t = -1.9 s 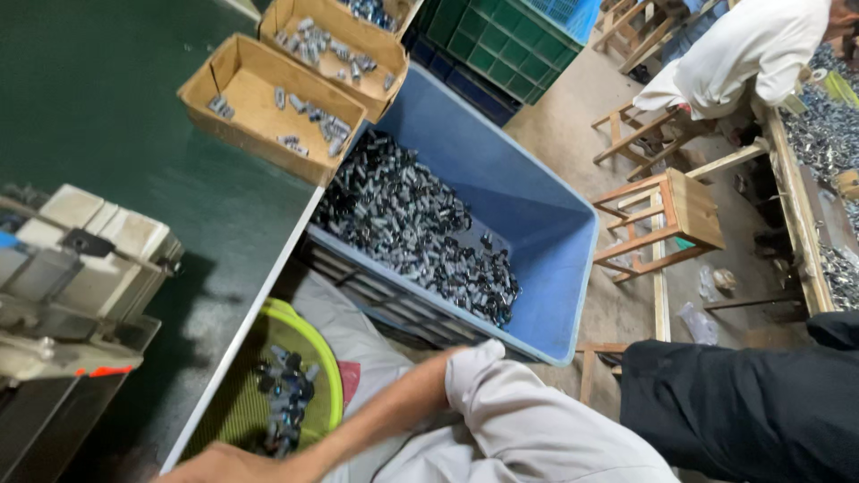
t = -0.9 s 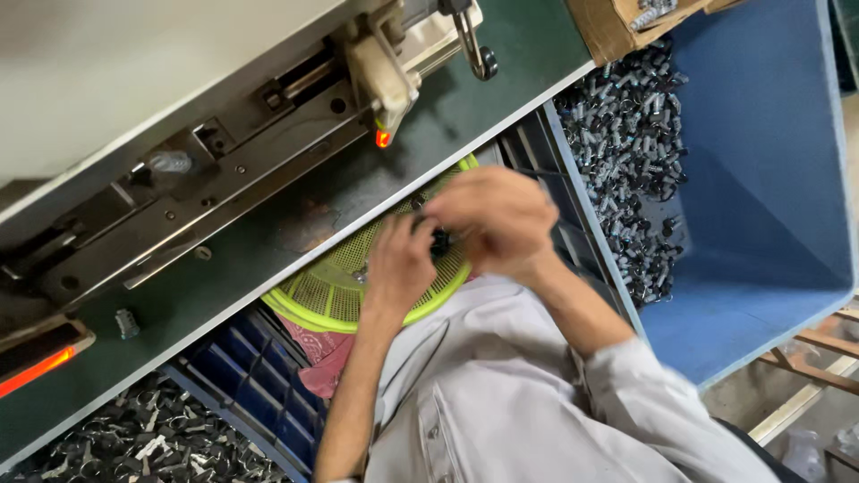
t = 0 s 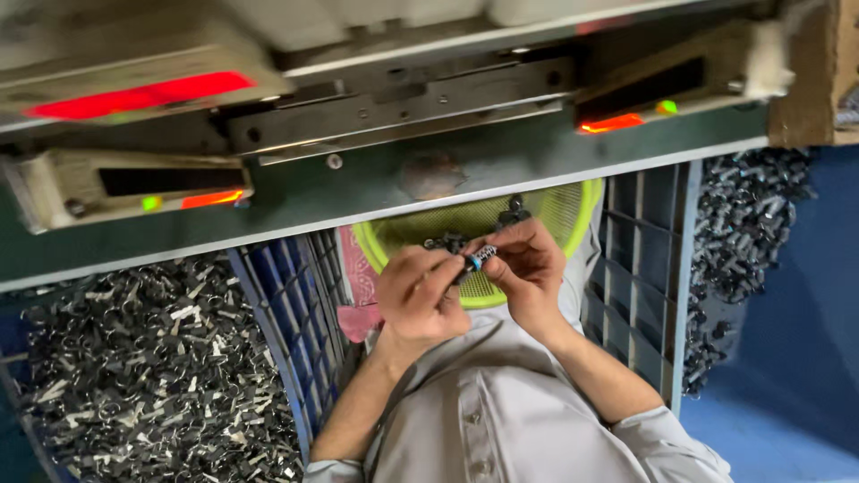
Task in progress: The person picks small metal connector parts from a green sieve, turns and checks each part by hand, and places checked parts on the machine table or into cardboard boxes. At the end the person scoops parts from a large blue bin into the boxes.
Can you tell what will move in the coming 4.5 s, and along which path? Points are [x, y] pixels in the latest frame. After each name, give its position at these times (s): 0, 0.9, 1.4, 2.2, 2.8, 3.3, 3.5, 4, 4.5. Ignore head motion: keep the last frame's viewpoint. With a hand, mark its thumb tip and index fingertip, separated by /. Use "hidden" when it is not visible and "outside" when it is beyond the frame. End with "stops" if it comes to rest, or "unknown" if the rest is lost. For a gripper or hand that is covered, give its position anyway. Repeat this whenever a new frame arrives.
small grey connector with blue tip: hidden hidden [397, 259] [410, 270] [395, 68] [398, 69] [399, 69] [399, 69] hidden
small grey connector with blue tip: hidden hidden hidden hidden hidden hidden [484, 263] [480, 260] [530, 164]
left hand: [447, 273]/[457, 255] [385, 271]/[372, 263] [392, 268]/[374, 257] [401, 301]/[391, 297] [453, 308]/[449, 283] [499, 251]/[508, 238] [482, 270]/[469, 247] [429, 284]/[438, 264] [374, 282]/[374, 274]
right hand: [487, 264]/[498, 247] [439, 64]/[413, 59] [416, 269]/[406, 241] [427, 277]/[430, 249] [431, 76]/[407, 60] [465, 129]/[429, 116] [468, 270]/[467, 240] [468, 260]/[492, 248] [499, 170]/[517, 144]

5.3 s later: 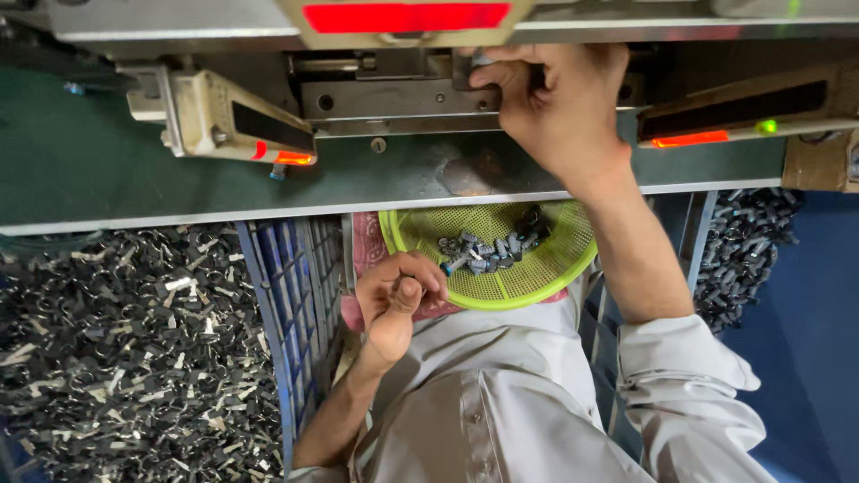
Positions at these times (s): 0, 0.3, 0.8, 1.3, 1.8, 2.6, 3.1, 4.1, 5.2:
small grey connector with blue tip: [454, 263] [456, 267] [449, 271] [462, 255] [481, 63] [482, 58] [482, 58] hidden hidden
small grey connector with blue tip: hidden hidden hidden hidden hidden [493, 253] [490, 263] [483, 81] hidden
left hand: [409, 287]/[433, 287] [412, 292]/[432, 290] [445, 278]/[434, 258] [354, 425]/[346, 402] [492, 294]/[486, 285] [481, 257]/[486, 242] [466, 263]/[468, 250] [297, 359]/[314, 342] [499, 255]/[493, 243]
right hand: [510, 61]/[505, 57] [510, 52]/[482, 40] [458, 270]/[460, 258] [474, 244]/[471, 240] [503, 66]/[501, 65] [498, 266]/[501, 240] [489, 259]/[485, 247] [522, 105]/[503, 70] [531, 248]/[534, 244]

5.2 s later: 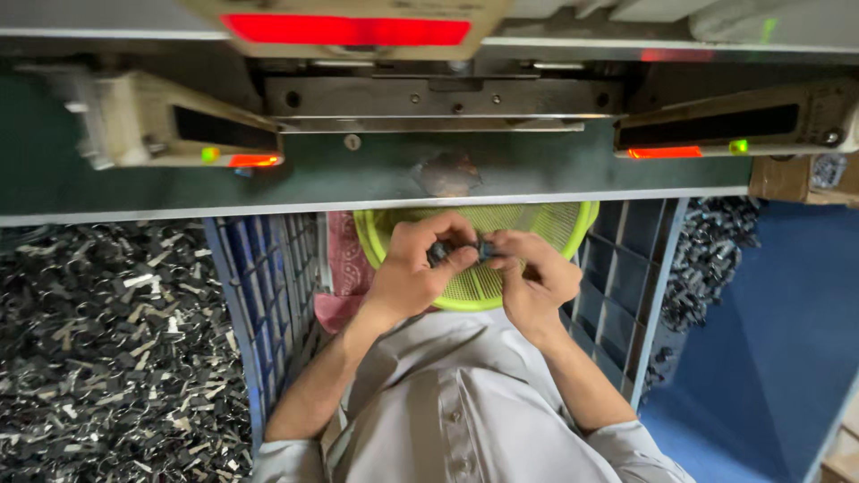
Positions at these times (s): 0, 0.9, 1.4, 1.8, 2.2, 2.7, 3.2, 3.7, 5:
small grey connector with blue tip: [485, 250] [478, 145] [472, 59] [472, 59] [472, 59] hidden hidden hidden hidden
small grey connector with blue tip: hidden hidden [436, 257] [451, 251] [504, 213] [466, 66] [453, 69] hidden hidden
small grey connector with blue tip: hidden hidden hidden hidden hidden hidden hidden [463, 269] [468, 63]
black metal ring clip: hidden hidden hidden hidden hidden hidden hidden [442, 288] [343, 235]
left hand: [476, 257]/[470, 244] [378, 296]/[406, 289] [407, 280]/[395, 263] [429, 264]/[421, 254] [446, 292]/[442, 283] [484, 280]/[480, 268] [490, 266]/[501, 248] [458, 264]/[437, 221] [372, 243]/[318, 207]
right hand: [508, 249]/[511, 245] [480, 39]/[476, 49] [439, 264]/[430, 233] [455, 256]/[479, 238] [492, 232]/[522, 207] [496, 72]/[490, 62] [519, 129]/[487, 88] [458, 285]/[462, 253] [495, 62]/[471, 58]

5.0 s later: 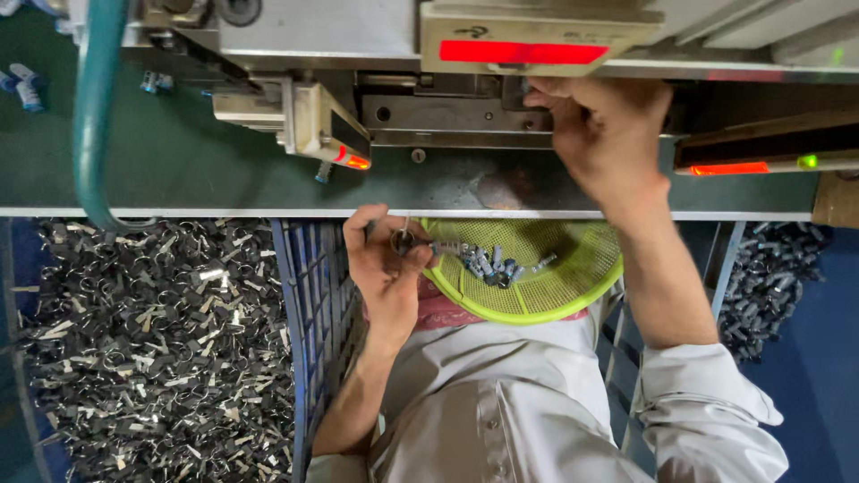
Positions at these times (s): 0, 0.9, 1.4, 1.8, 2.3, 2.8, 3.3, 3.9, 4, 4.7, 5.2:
small grey connector with blue tip: [528, 89] [545, 86] hidden hidden hidden hidden hidden hidden hidden hidden hidden
small grey connector with blue tip: [440, 248] [500, 249] [527, 83] [527, 87] [527, 87] hidden hidden hidden hidden hidden hidden
small grey connector with blue tip: hidden hidden hidden hidden [531, 272] [509, 270] [517, 202] [532, 84] [535, 82] [535, 82] hidden
small grey connector with blue tip: hidden hidden hidden hidden hidden hidden [498, 273] [494, 276] [479, 282] [501, 266] [535, 85]
black metal ring clip: hidden hidden hidden [495, 302] [502, 273] [467, 275] [465, 282] [449, 282] hidden hidden hidden
left hand: [428, 250]/[383, 214] [352, 330]/[352, 297] [522, 275]/[521, 269] [491, 313]/[486, 304] [492, 271]/[489, 264] [489, 273]/[487, 264] [485, 280]/[495, 282] [468, 284]/[477, 292] [450, 288]/[462, 293] [483, 277]/[476, 265] [134, 73]/[161, 90]
right hand: [560, 86]/[539, 82] [501, 251]/[513, 225] [545, 79]/[549, 78] [555, 206]/[543, 200] [522, 273]/[526, 258] [499, 267]/[521, 254] [562, 85]/[552, 83] [555, 108]/[550, 112] [551, 222]/[548, 217] [514, 254]/[529, 264] [567, 94]/[549, 74]

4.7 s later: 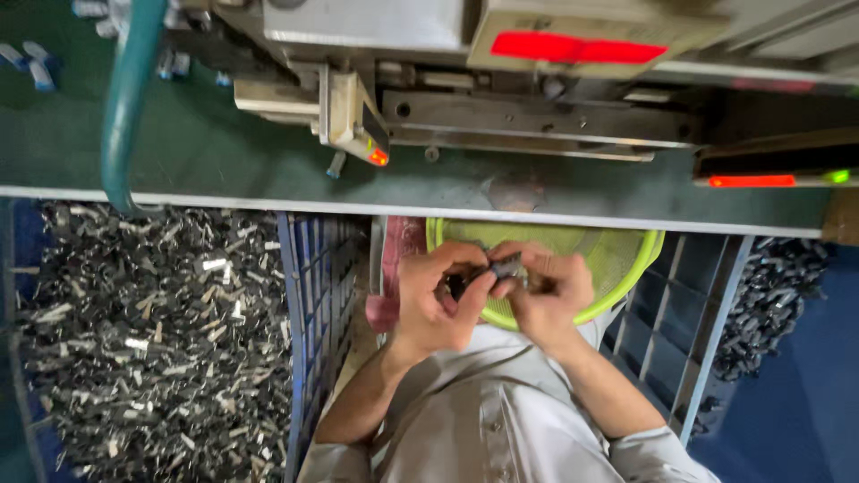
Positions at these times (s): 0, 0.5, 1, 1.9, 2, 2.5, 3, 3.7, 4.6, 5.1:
small grey connector with blue tip: [507, 268] [552, 89] hidden hidden hidden [511, 82] [528, 76] hidden hidden hidden
left hand: [491, 279]/[484, 266] [152, 59]/[178, 77] outside outside outside outside [249, 34]/[259, 5] [478, 278]/[496, 264] [471, 280]/[487, 268] [395, 306]/[409, 285]
right hand: [520, 258]/[536, 268] [584, 100]/[568, 79] [535, 135]/[527, 119] [521, 127]/[524, 91] [529, 124]/[531, 95] [516, 108]/[537, 88] [535, 242]/[549, 240] [548, 262]/[550, 242] [502, 309]/[506, 289] [504, 282]/[505, 261]

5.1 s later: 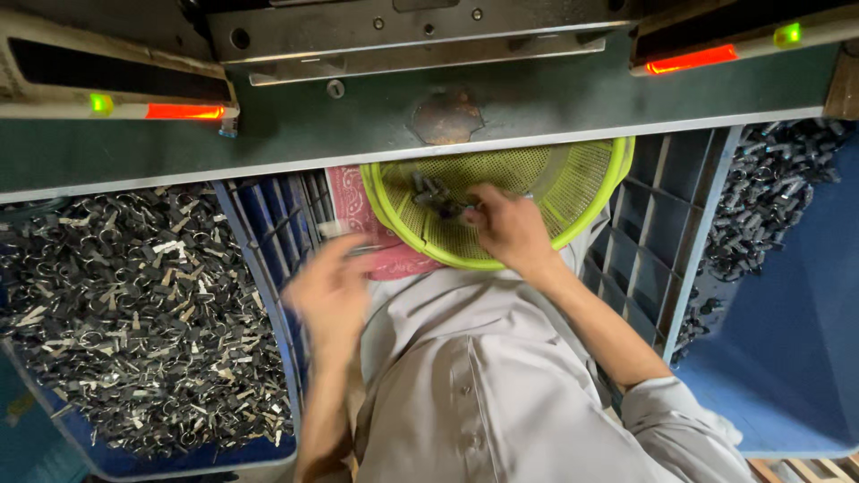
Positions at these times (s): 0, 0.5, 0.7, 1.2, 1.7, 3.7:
left hand: [351, 257]/[360, 233] [443, 207]/[446, 187] [435, 217]/[438, 209] [444, 241]/[426, 231] [441, 225]/[449, 216] [450, 222]/[447, 201]
right hand: [472, 213]/[469, 191] [468, 225]/[460, 201] [509, 227]/[513, 207] [517, 209]/[519, 199] [511, 219]/[520, 210] outside

